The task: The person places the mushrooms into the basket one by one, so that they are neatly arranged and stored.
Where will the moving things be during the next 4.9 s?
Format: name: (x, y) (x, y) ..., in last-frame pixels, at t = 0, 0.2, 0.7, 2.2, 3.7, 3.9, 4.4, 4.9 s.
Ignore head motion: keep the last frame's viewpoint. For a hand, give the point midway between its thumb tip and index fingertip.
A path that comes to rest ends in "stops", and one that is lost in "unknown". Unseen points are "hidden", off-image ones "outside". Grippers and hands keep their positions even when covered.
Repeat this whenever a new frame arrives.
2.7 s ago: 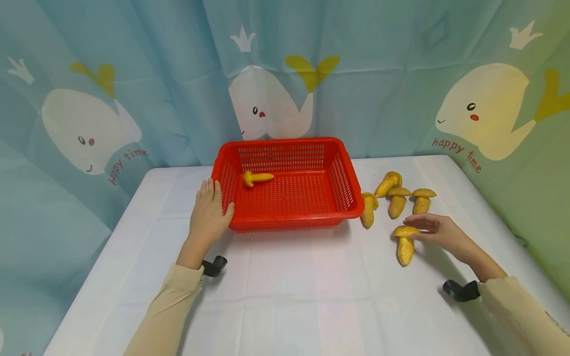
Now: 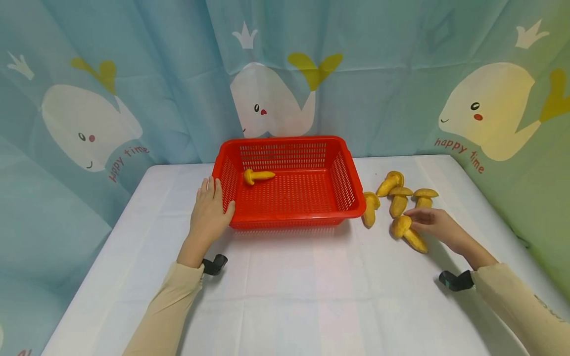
yellow mushroom: (409, 233) (410, 233) (410, 232) (411, 230) (417, 221) (421, 217) (428, 199) (430, 175)
right hand: (407, 221) (409, 223) (412, 231) (414, 239) (425, 225) (429, 222) (434, 206) (437, 181)

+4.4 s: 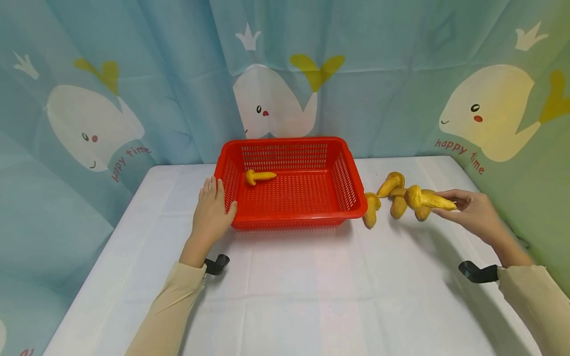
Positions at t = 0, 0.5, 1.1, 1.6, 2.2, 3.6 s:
yellow mushroom: (428, 200) (431, 176) (419, 151) (393, 136) (370, 125) (312, 128)
right hand: (435, 206) (438, 182) (426, 155) (400, 140) (377, 128) (318, 129)

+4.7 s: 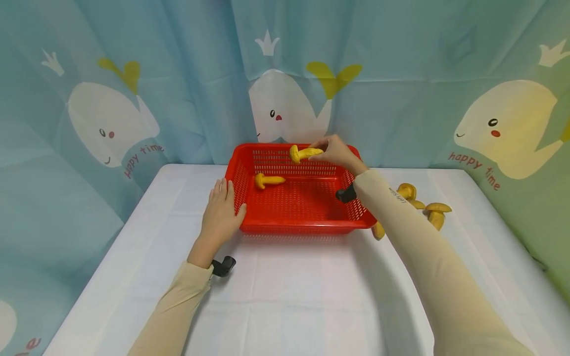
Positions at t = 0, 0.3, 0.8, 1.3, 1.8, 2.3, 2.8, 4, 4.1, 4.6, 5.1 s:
yellow mushroom: hidden (302, 159) (299, 165) (299, 171) (298, 175) stops

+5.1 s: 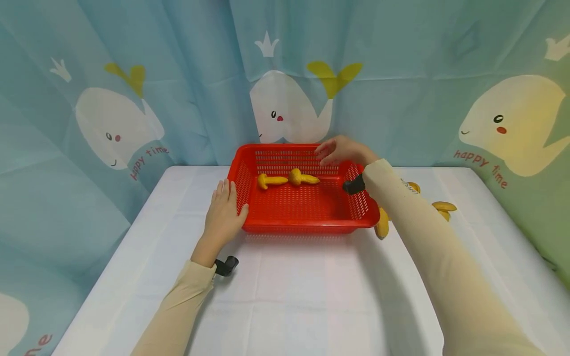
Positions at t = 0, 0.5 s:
right hand: (319, 159) (332, 151)

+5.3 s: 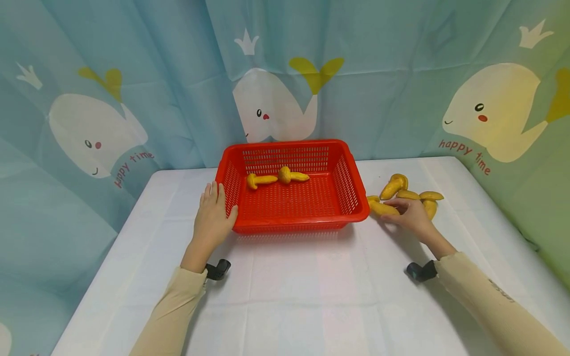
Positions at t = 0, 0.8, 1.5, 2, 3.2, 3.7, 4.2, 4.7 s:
yellow mushroom: (382, 209) (391, 201) (403, 185) (405, 168) (377, 137) (354, 130) (329, 130) (309, 133)
right hand: (384, 211) (398, 203) (410, 187) (412, 170) (384, 138) (359, 130) (335, 129) (316, 132)

